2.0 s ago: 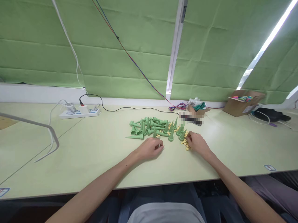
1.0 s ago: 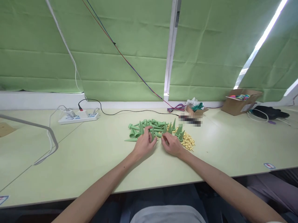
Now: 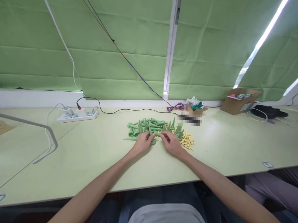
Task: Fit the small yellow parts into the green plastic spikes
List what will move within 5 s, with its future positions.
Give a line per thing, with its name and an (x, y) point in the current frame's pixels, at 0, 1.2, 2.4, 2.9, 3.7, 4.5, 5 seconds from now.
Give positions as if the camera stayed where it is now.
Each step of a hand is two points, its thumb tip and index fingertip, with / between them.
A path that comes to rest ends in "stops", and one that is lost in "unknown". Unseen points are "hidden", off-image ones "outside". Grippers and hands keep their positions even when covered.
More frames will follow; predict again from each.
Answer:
left hand: (155, 134)/(149, 140) (156, 135)/(150, 141) (160, 136)/(158, 139) stops
right hand: (162, 136)/(161, 136) (160, 138)/(159, 139) (159, 138)/(159, 141) (159, 137)/(162, 143) (159, 138)/(158, 140) (160, 137)/(164, 145) (160, 139)/(160, 141)

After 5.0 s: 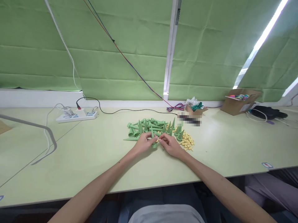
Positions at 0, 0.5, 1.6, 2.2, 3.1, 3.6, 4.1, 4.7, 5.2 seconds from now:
right hand: (160, 140)/(160, 141) (160, 139)/(165, 146) (160, 139)/(163, 146) (160, 138)/(162, 144) (160, 139)/(161, 144) (160, 138)/(164, 145) (160, 139)/(159, 142) (160, 139)/(162, 144) (160, 139)/(159, 142)

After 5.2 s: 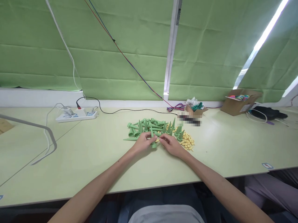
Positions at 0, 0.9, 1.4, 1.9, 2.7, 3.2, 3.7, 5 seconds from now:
right hand: (160, 139)/(160, 142) (159, 143)/(159, 143) (159, 143)/(160, 146) (158, 144)/(158, 142) (158, 145)/(160, 147) (158, 144)/(159, 144) (158, 145)/(159, 146) (160, 140)/(159, 142)

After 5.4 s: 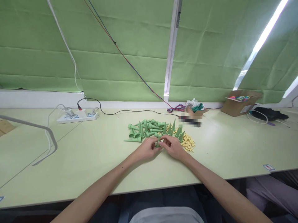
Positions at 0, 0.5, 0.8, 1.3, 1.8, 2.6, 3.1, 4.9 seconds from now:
green plastic spike: (158, 142) (161, 142) (162, 143) (158, 142) (139, 136) (126, 135) (128, 133) (130, 133)
green plastic spike: (132, 140) (132, 140) (132, 140) (132, 140) (132, 140) (132, 140) (132, 140) (143, 144)
left hand: (162, 147)/(160, 148) (162, 147)/(163, 148) (161, 143)/(163, 142) (150, 131)/(151, 132) (123, 116)/(127, 123) (125, 121)/(126, 129) (126, 122)/(132, 128) (124, 119)/(130, 123)
right hand: (160, 143)/(160, 141) (162, 141)/(163, 142) (164, 139)/(165, 143) (158, 136)/(159, 139) (138, 129)/(139, 131) (125, 126)/(126, 129) (136, 134)/(134, 133) (147, 147)/(146, 143)

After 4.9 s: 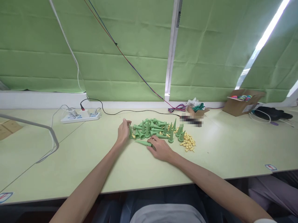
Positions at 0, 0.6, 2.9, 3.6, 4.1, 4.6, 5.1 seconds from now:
green plastic spike: (144, 143) (149, 131) (156, 134) stops
green plastic spike: hidden hidden (154, 124) (149, 120) (155, 116) (158, 120) (160, 123)
left hand: (125, 118)/(132, 123) (144, 126)/(142, 122) (158, 137)/(152, 146) stops
right hand: (148, 147)/(147, 143) (153, 138)/(152, 133) (150, 125)/(149, 123) (152, 121)/(153, 118) (156, 124)/(157, 122) unknown

